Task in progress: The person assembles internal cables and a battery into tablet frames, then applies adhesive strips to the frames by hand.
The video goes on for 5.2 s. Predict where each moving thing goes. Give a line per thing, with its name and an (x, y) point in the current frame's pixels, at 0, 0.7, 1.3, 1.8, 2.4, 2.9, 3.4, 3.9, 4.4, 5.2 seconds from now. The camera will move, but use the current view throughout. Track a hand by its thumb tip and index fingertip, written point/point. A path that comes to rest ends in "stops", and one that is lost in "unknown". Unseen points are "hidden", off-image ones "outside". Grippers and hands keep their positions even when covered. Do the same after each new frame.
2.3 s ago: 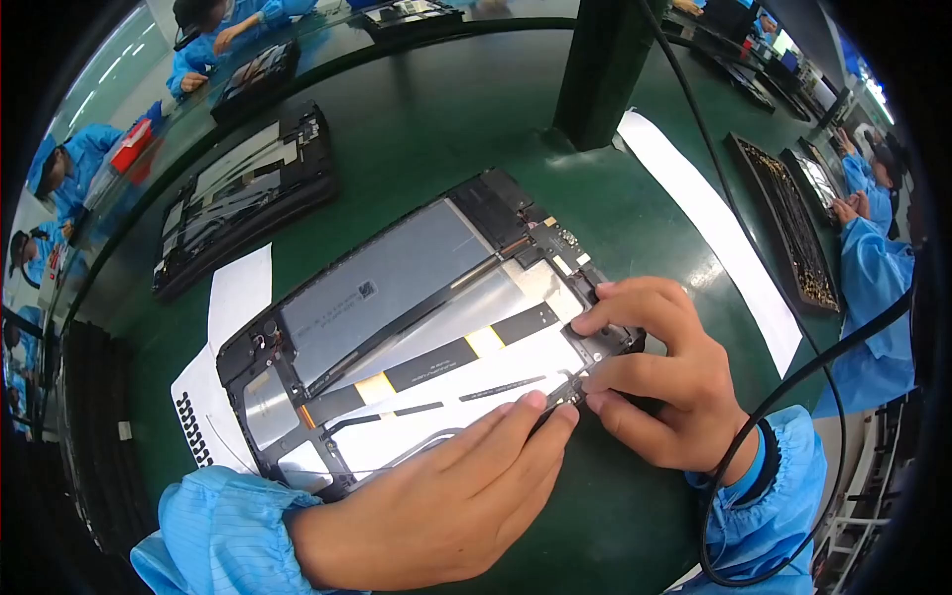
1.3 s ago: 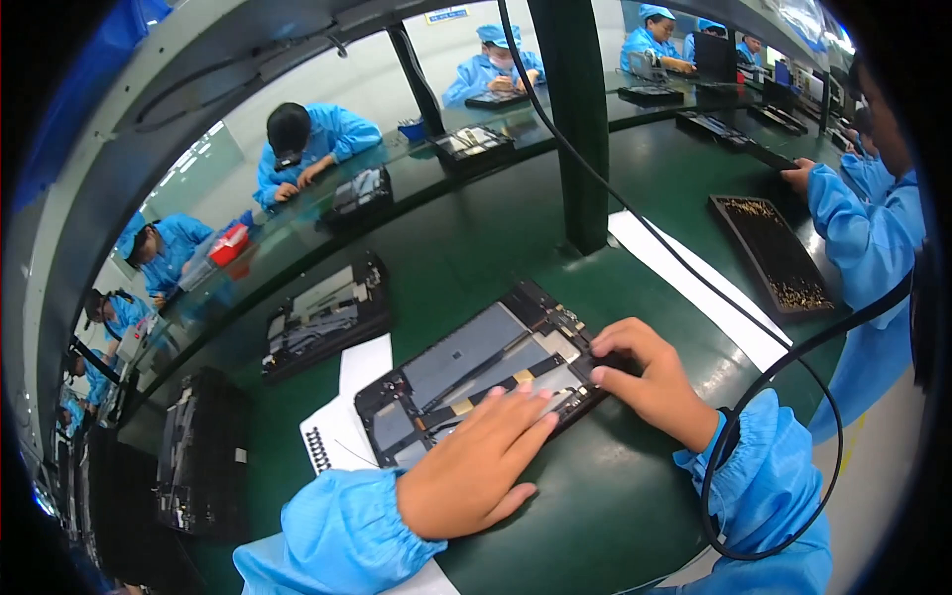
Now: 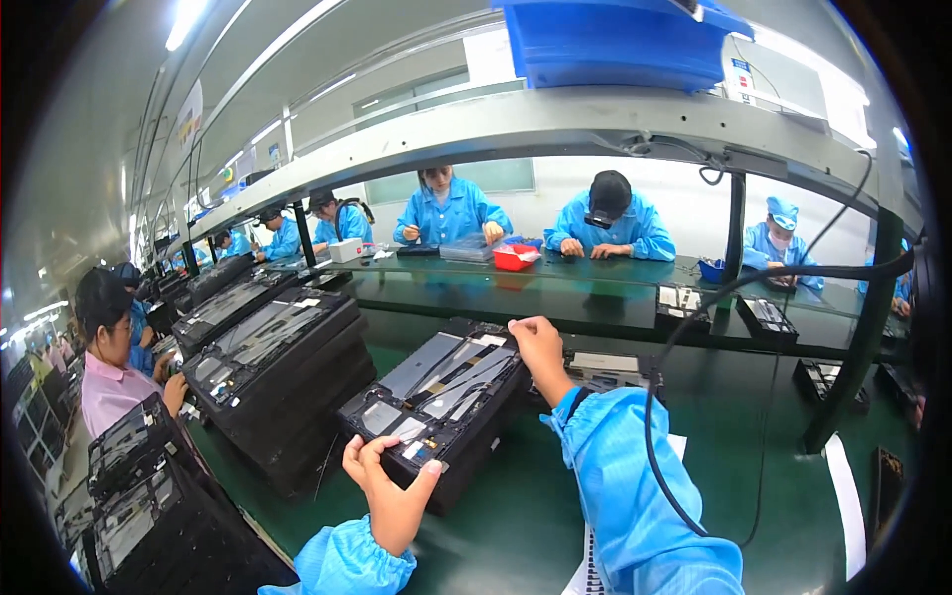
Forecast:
black tablet frame with cables: (602, 373) (590, 373) (647, 396) (733, 448) (720, 485) (720, 485) (708, 499) stops
left hand: (435, 469)/(388, 439) (573, 496)/(575, 465) (611, 410)/(583, 379) (600, 561)/(617, 518) (599, 540)/(604, 505) (593, 534)/(602, 501) (660, 573)/(683, 557) (666, 569)/(680, 559) stops
right hand: (509, 320)/(517, 328) (612, 414)/(617, 389) (697, 396)/(715, 401) (812, 450)/(799, 443) (617, 479)/(625, 480) (614, 464)/(622, 466) (726, 546)/(727, 544) (716, 548)/(720, 543) (714, 549)/(718, 542) (712, 556)/(715, 540)

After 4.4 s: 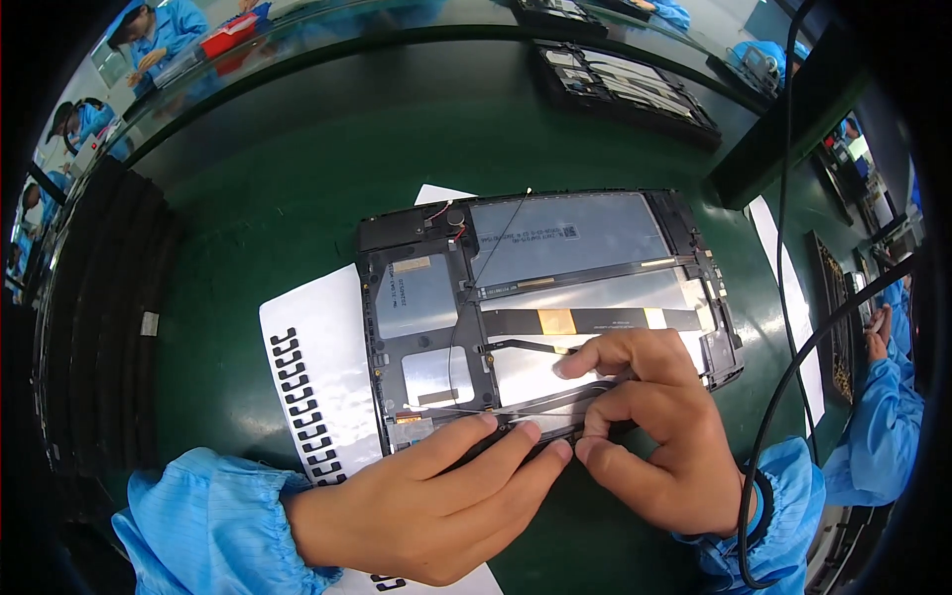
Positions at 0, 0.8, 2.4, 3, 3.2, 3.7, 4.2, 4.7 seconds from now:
black tablet frame with cables: (547, 320) (551, 317) (565, 303) (555, 308) (559, 310) (559, 308) (561, 311) (570, 307)
left hand: (503, 493)/(526, 477) (507, 490)/(534, 472) (548, 531)/(601, 490) (577, 475)/(611, 442) unknown
right hand: (590, 448)/(598, 437) (591, 454)/(588, 437) (715, 376)/(716, 376) (690, 395)/(700, 388) (691, 396)/(699, 392) (694, 395)/(700, 391) (700, 403)/(714, 395) (707, 394)/(714, 386)

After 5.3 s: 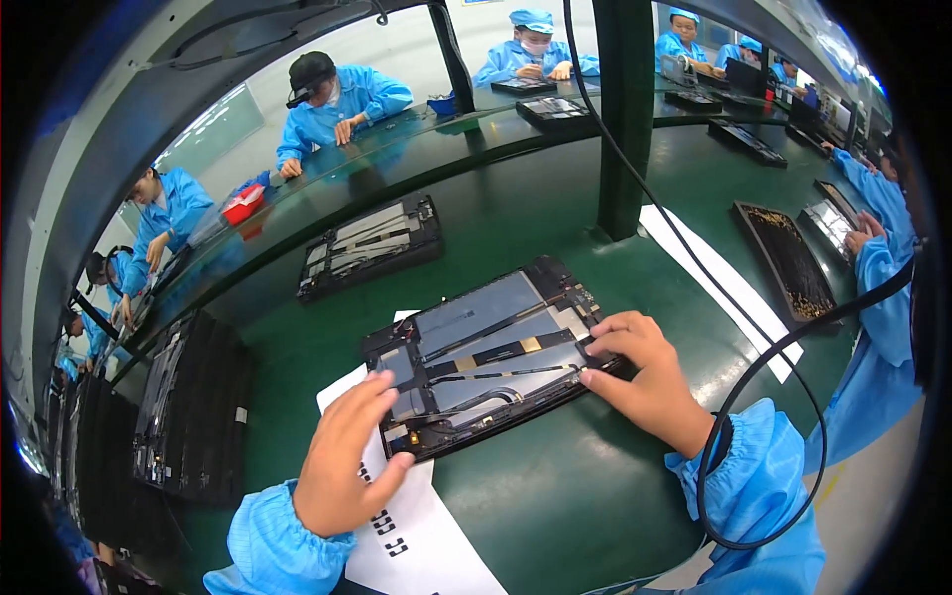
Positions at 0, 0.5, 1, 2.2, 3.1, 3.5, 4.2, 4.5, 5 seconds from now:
black tablet frame with cables: (488, 354) (470, 358) (152, 393) stops
black tablet frame with cables: (369, 245) (369, 245) (369, 245) (369, 245) (336, 270) (397, 268) (436, 216) (550, 310) (454, 362)
left hand: (413, 473)/(402, 396) (426, 466)/(368, 378) (219, 485)/(141, 448) (200, 374)/(181, 341) (318, 359)/(302, 336) (343, 335)/(296, 307) (288, 337)/(279, 294) (427, 516)/(424, 468) (382, 472)/(369, 438)
right hand: (592, 378)/(597, 360) (574, 356)/(595, 313) (258, 258)/(283, 219) (185, 322)/(195, 302) (330, 300)/(324, 296) (421, 247)/(434, 246) (496, 180)/(487, 184) (640, 269)/(627, 258) (413, 375)/(415, 374)

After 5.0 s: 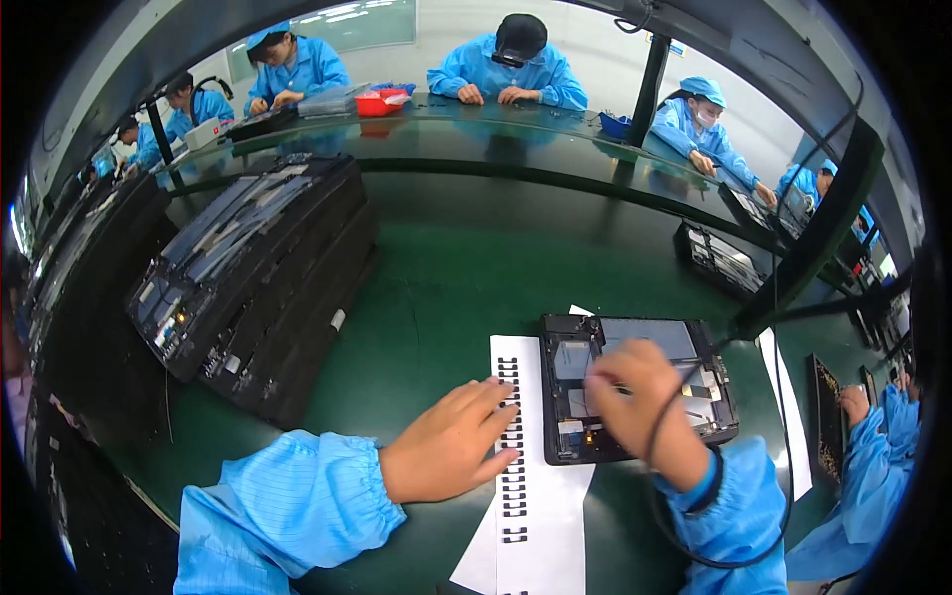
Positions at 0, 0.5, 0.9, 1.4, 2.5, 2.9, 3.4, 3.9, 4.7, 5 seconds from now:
black tablet frame with cables: (640, 384) (640, 384) (640, 384) (647, 393) (649, 393) (650, 393) (651, 391) (659, 397) (658, 388) (654, 388)
left hand: (515, 461)/(518, 419) (521, 456)/(528, 407) (510, 467)/(530, 420) (601, 495)/(620, 482) (617, 501)/(633, 489) (619, 501)/(636, 486) (591, 496)/(633, 477) (504, 529)/(537, 494) (658, 493)/(687, 470) (657, 489)/(680, 469)
right hand: (603, 379)/(605, 379) (522, 361)/(532, 355) (636, 437)/(643, 435) (672, 465)/(674, 459) (680, 472)/(684, 461) (672, 472)/(678, 457) (665, 481)/(672, 461) (531, 564)/(535, 550) (738, 432)/(733, 433) (726, 446)/(725, 442)

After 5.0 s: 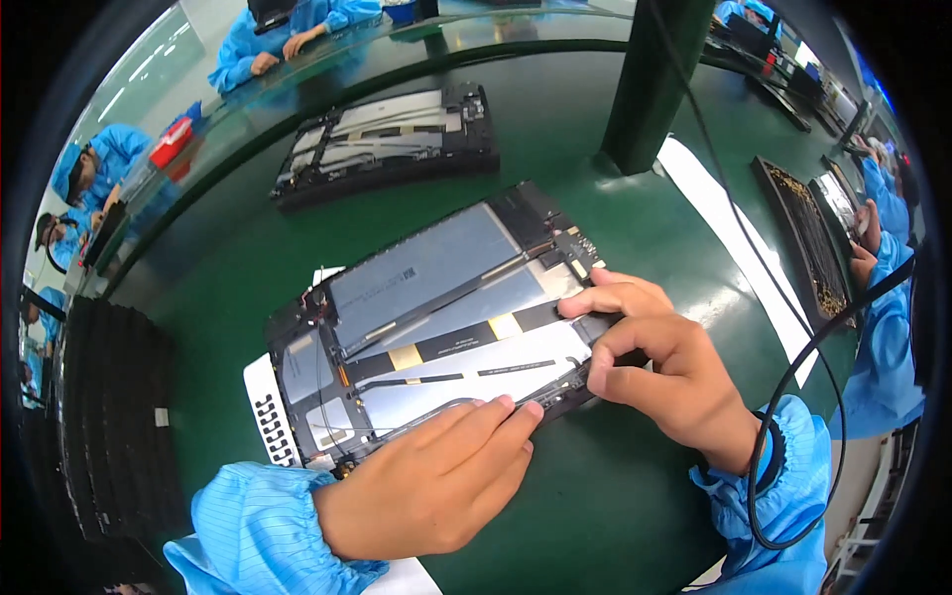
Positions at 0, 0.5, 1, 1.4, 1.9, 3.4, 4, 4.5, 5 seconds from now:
black tablet frame with cables: (439, 336) (438, 338) (445, 335) (444, 338) (453, 335) (416, 365) (422, 351) (62, 433) (69, 422)
left hand: (496, 478)/(517, 447) (520, 479)/(545, 442) (527, 458)/(550, 425) (525, 467)/(551, 429) (526, 462)/(562, 417) (297, 446)/(263, 385) (339, 460)/(294, 382) (165, 559)/(88, 501) (112, 503)/(82, 498)
right hand: (597, 384)/(592, 378) (595, 391)/(595, 385) (613, 382)/(613, 367) (611, 388)/(611, 374) (603, 368)/(603, 364) (517, 426)/(524, 377) (576, 288)/(592, 249) (178, 120)/(223, 112) (75, 251)/(92, 253)

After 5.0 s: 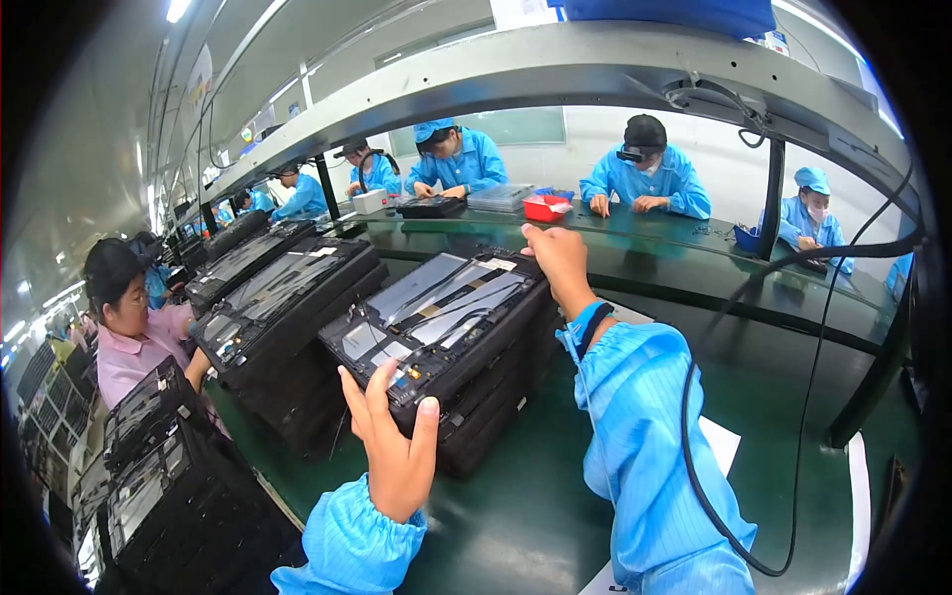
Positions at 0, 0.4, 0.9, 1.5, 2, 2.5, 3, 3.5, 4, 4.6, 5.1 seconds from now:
black tablet frame with cables: (625, 314) (625, 314) (623, 334) (685, 362) (758, 427) (740, 475) (740, 475) (733, 482) stops
left hand: (433, 405)/(383, 363) (461, 395)/(395, 350) (579, 487)/(597, 452) (643, 378)/(622, 344) (640, 521)/(658, 459) (627, 531)/(637, 493) (626, 534)/(639, 494) (649, 557)/(676, 538) (668, 559)/(684, 551) (685, 564)/(699, 555) (683, 563)/(695, 555)
right hand: (524, 226)/(529, 242) (575, 269)/(578, 268) (669, 373)/(669, 361) (737, 365)/(742, 372) (833, 430)/(821, 423) (708, 474)/(709, 471) (642, 466)/(650, 467) (765, 515)/(765, 518) (742, 543)/(742, 542) (738, 540)/(743, 538) (734, 550)/(743, 536)

